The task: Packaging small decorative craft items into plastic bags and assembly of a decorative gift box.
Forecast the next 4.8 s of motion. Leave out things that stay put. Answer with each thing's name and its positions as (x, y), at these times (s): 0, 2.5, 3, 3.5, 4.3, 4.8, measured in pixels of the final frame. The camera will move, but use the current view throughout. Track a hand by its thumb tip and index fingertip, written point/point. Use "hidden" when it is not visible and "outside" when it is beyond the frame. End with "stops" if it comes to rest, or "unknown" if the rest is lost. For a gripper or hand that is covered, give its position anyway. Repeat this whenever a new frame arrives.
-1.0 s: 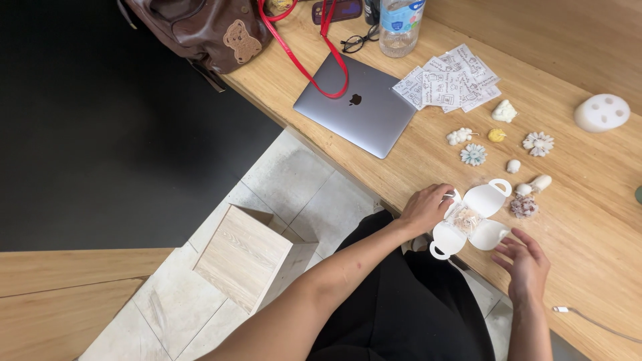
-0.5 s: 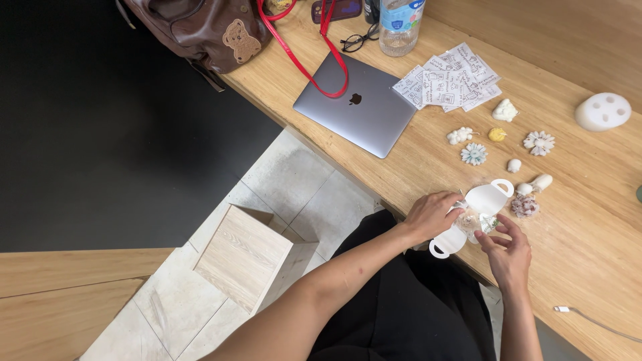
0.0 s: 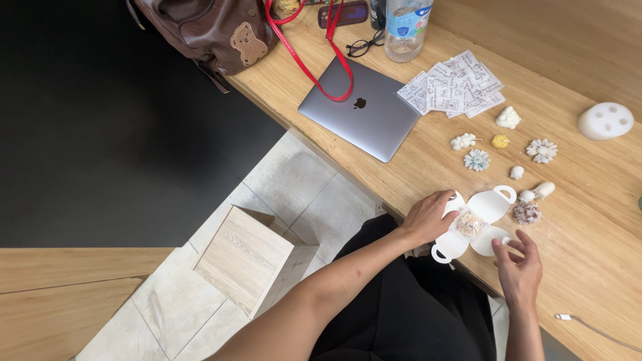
clear plastic water bottle with blue label: (407, 26) (407, 26) (245, 204) (241, 195) (325, 135) (213, 126)
blue bottle cap: hidden hidden (203, 171) (216, 176) (306, 116) (204, 116)
left hand: (456, 212)/(451, 193) (366, 263)/(363, 262) unknown

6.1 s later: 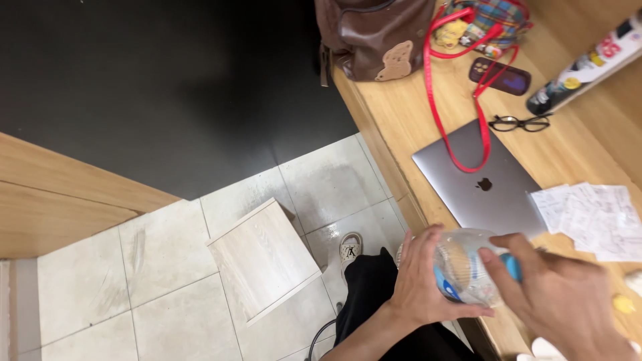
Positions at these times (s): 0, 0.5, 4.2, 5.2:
clear plastic water bottle with blue label: (463, 267) (467, 328) (559, 220) (428, 318)
blue bottle cap: (512, 267) outside hidden outside
left hand: (486, 316)/(434, 235) outside/(541, 333) outside outside
right hand: (490, 259)/(502, 247) outside/(606, 349) unknown

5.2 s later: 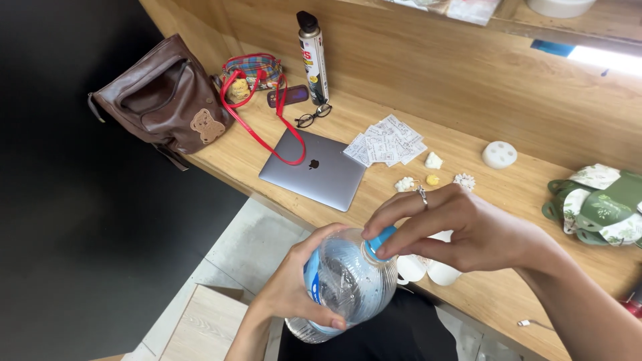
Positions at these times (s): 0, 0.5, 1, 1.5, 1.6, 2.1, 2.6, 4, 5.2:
clear plastic water bottle with blue label: (341, 284) (349, 286) (345, 277) (349, 275) (351, 274) (365, 271) (371, 272) (350, 248) (352, 248)
blue bottle cap: (381, 241) (397, 249) (401, 233) (412, 234) (413, 230) (430, 230) (440, 231) (387, 189) (394, 185)
left hand: (342, 324)/(347, 229) (339, 325)/(360, 230) (350, 312)/(356, 222) (356, 311)/(363, 222) (361, 311)/(366, 222) (375, 308)/(378, 219) (384, 306)/(384, 219) (358, 270)/(352, 193) (364, 270)/(350, 194)
right hand: (403, 252)/(386, 255) (416, 259)/(403, 257) (408, 248)/(397, 230) (415, 251)/(403, 226) (409, 243)/(413, 227) (441, 245)/(415, 211) (457, 247)/(433, 219) (382, 192)/(393, 181) (406, 160)/(422, 186)

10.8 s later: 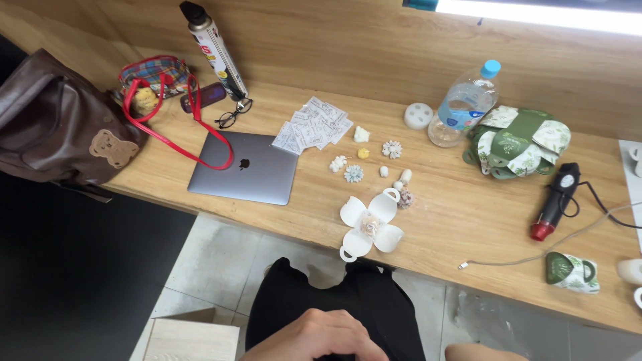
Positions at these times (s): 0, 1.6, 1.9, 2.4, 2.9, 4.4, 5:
left hand: outside outside outside (324, 221)/(349, 179) (346, 229)/(331, 210) (355, 218)/(358, 214) (360, 223)/(360, 215)
right hand: outside/(641, 341) (632, 254)/outside outside/(640, 334) (405, 327)/(379, 347) (418, 263)/(420, 244) (371, 219)/(368, 209) (372, 225)/(370, 207)

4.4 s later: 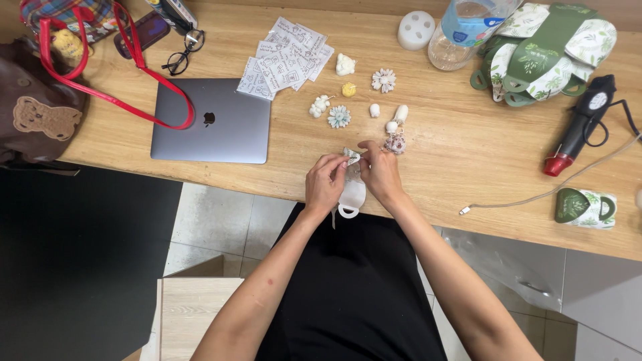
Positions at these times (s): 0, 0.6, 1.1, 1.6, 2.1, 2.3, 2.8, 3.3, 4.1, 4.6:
white and green folding gift box: (351, 183) (351, 184) (353, 185) (360, 183) (366, 183) (369, 180) (376, 176) (369, 177) (359, 175) (364, 167)
left hand: (344, 163)/(347, 157) (350, 167)/(350, 158) (352, 165)/(351, 163) (351, 164)/(351, 163) (360, 166)/(359, 164) (361, 160)/(356, 159) (364, 170)/(355, 156) (356, 178)/(349, 157) (349, 180)/(350, 160) (357, 183)/(352, 161)
right hand: (363, 159)/(359, 148) (364, 165)/(361, 146) (359, 167)/(360, 163) (361, 167)/(362, 161) (363, 169)/(363, 162) (364, 169)/(367, 153) (390, 163)/(411, 138) (395, 211)/(386, 190) (359, 172)/(357, 174) (364, 177)/(368, 161)

